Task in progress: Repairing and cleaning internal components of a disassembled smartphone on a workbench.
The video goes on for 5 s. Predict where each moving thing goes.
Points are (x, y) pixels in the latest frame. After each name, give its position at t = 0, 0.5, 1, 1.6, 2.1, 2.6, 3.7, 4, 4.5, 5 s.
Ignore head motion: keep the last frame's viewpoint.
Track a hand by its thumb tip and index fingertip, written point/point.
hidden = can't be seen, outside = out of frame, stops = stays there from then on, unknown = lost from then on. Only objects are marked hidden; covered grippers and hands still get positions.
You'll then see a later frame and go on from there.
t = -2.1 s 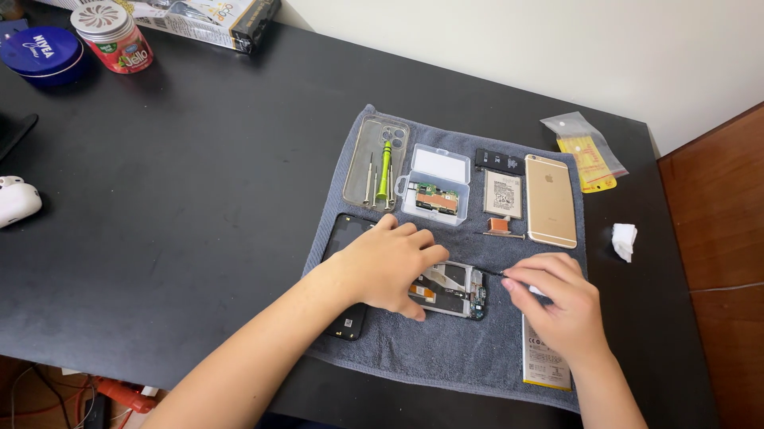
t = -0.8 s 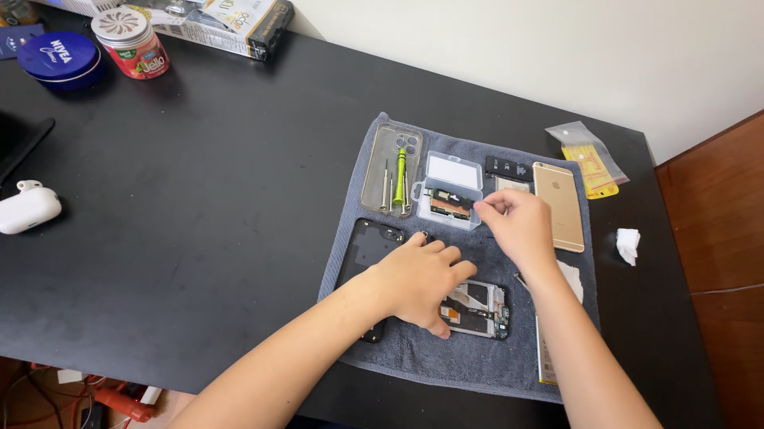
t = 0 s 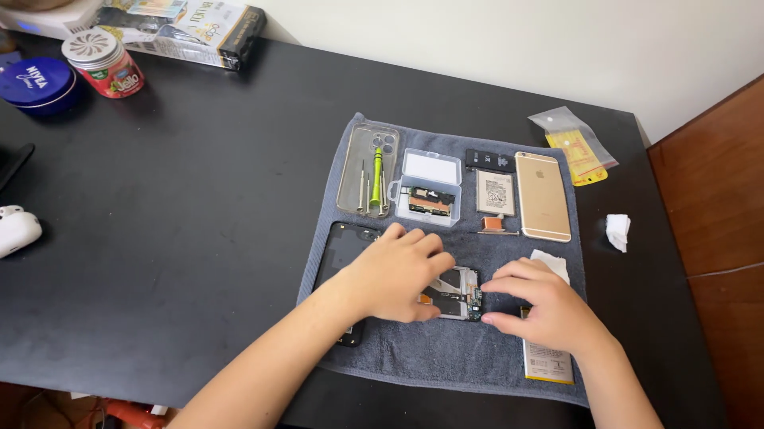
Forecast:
opened smartphone chassis: (444, 293) (431, 288) stops
left hand: (434, 315)/(438, 271) (457, 297)/(458, 289) (461, 298)/(464, 293) (461, 296)/(468, 297) (458, 306)/(468, 289) (459, 309)/(468, 287) (470, 296)/(462, 306) (470, 293)/(461, 304) (472, 295)/(470, 293) (464, 310)/(468, 295)
right hand: (489, 314)/(486, 294) (477, 321)/(478, 298) (475, 323)/(477, 302) (480, 319)/(485, 303) (481, 319)/(484, 300) (483, 319)/(486, 303) (483, 319)/(487, 305) stops

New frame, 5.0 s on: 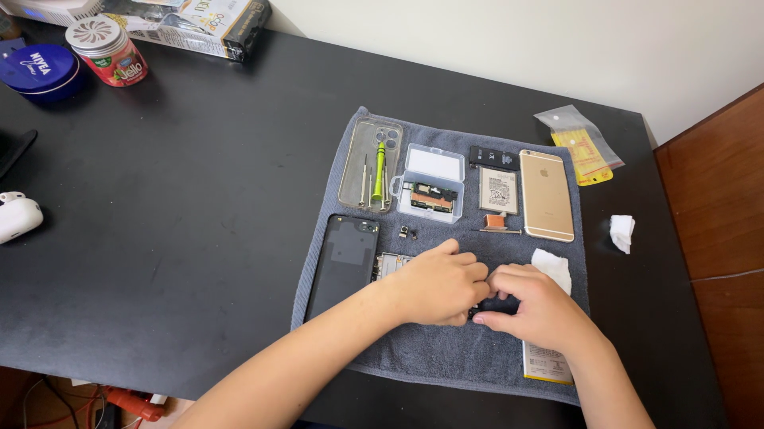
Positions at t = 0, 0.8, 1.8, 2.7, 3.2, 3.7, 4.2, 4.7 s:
opened smartphone chassis: (426, 286) (441, 291) (444, 291) (449, 292) (449, 293) (443, 294) (430, 298) (430, 298)
small green circuit board: (475, 301) (475, 301) (475, 301) (476, 298) (478, 299) (491, 291) (479, 219) (431, 196)
left hand: (464, 309)/(467, 295) (436, 283)/(431, 274) (439, 293)/(439, 279) (443, 300)/(443, 282) (440, 296)/(443, 281) (440, 330)/(442, 266) (403, 255)/(398, 246) (389, 256)/(386, 248)
right hand: (483, 317)/(492, 305) (478, 326)/(476, 294) (476, 322)/(477, 298) (474, 322)/(475, 301) (477, 320)/(474, 301) (501, 298)/(499, 297) (496, 217)/(505, 209) (455, 193)/(454, 186)

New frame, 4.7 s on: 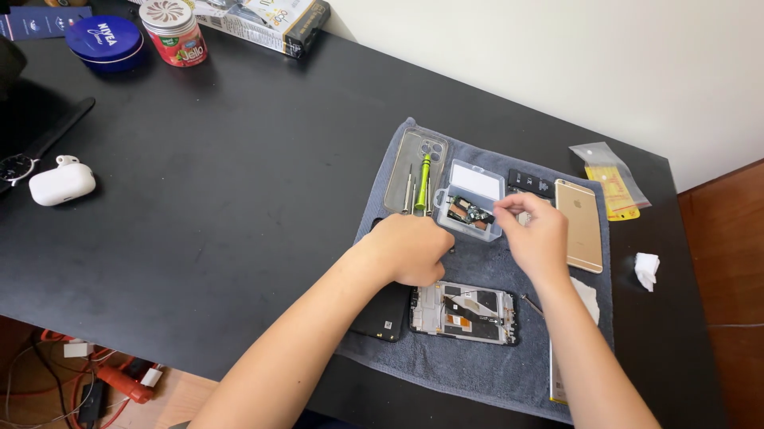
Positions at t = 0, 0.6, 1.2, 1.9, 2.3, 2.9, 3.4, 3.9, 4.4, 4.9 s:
opened smartphone chassis: (463, 312) (480, 319) (478, 319) (472, 309) (472, 309) (476, 309) (479, 315) stops
white cleaning wipe: (586, 300) (586, 300) (592, 311) (568, 314) (574, 307) (593, 307) (535, 309) (530, 309) stops
left hand: (435, 266)/(428, 258) (477, 360)/(480, 295) (470, 346)/(479, 291) (528, 311)/(538, 277) (521, 327)/(518, 301) (492, 319)/(502, 315) (472, 353)/(484, 289) stops
right hand: (497, 213)/(497, 206) (597, 285)/(595, 275) (574, 303)/(587, 311) (542, 319)/(534, 319) (556, 306)/(553, 311) (558, 304)/(563, 313) (525, 316)/(515, 317) (524, 317)/(511, 318) stops

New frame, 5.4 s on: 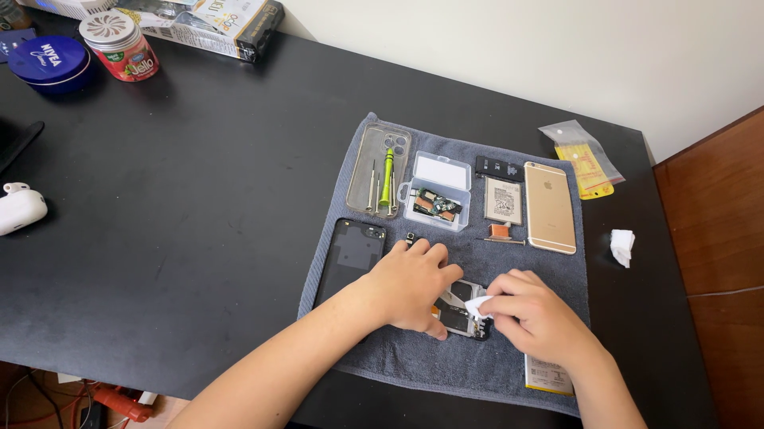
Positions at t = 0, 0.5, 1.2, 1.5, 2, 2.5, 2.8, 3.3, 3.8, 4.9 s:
white cleaning wipe: (479, 306) (479, 306) (482, 290) (481, 297) (480, 295) (483, 313) (480, 316) (481, 317) (482, 292) (489, 295)
right hand: (495, 310)/(486, 322) (494, 310)/(486, 321) (497, 299)/(484, 300) (496, 304)/(485, 307) (495, 303)/(484, 307) (498, 317)/(488, 326) (495, 320)/(480, 326) (498, 319)/(485, 330) (499, 300)/(483, 303) (506, 301)/(493, 306)

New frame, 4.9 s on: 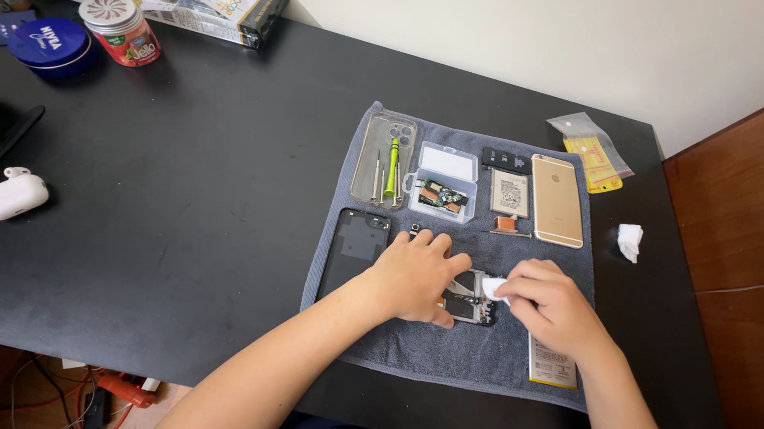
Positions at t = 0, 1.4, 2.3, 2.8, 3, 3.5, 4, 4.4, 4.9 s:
white cleaning wipe: (494, 288) (488, 280) (485, 293) (494, 309) (489, 310) (497, 291) (490, 283) (500, 272) (513, 263)
left hand: (451, 328)/(459, 267) (451, 328)/(460, 268) (450, 329)/(460, 267) (450, 329)/(461, 266) (451, 329)/(461, 266) (451, 329)/(462, 267) (451, 329)/(459, 268) (416, 324)/(451, 248) (416, 315)/(437, 257)
right hand: (511, 294)/(498, 300) (503, 292)/(487, 290) (502, 302)/(489, 307) (512, 312)/(504, 320) (503, 314)/(491, 323) (514, 297)/(502, 304) (505, 293)/(490, 294) (516, 282)/(499, 282) (527, 274)/(511, 274)

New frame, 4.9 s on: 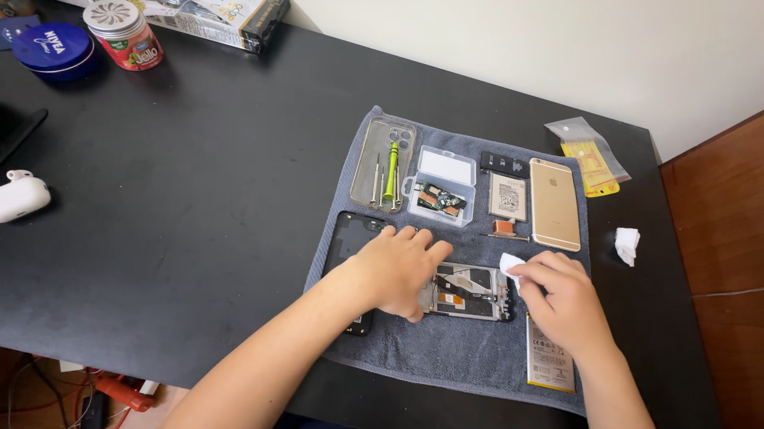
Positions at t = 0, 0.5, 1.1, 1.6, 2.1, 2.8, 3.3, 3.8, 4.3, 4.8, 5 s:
white cleaning wipe: (511, 266) (481, 275) (482, 307) (465, 305) (457, 305) (457, 305) (465, 305) (462, 305) (476, 293) (491, 285) (474, 296)
left hand: (414, 318)/(435, 260) (417, 321)/(440, 258) (419, 322)/(439, 260) (419, 322)/(437, 261) (418, 322)/(439, 260) (417, 321)/(434, 264) (418, 321)/(436, 264) (417, 322)/(435, 265) (417, 324)/(440, 260) (425, 310)/(464, 233) (416, 318)/(453, 245)
right hand: (525, 277)/(509, 277) (496, 285)/(483, 285) (501, 312)/(492, 319) (481, 314)/(476, 321) (473, 318)/(461, 319) (475, 315)/(461, 319) (482, 311)/(473, 319) (479, 314)/(471, 320) (494, 302)/(481, 306) (505, 293)/(493, 298) (491, 305)/(480, 309)

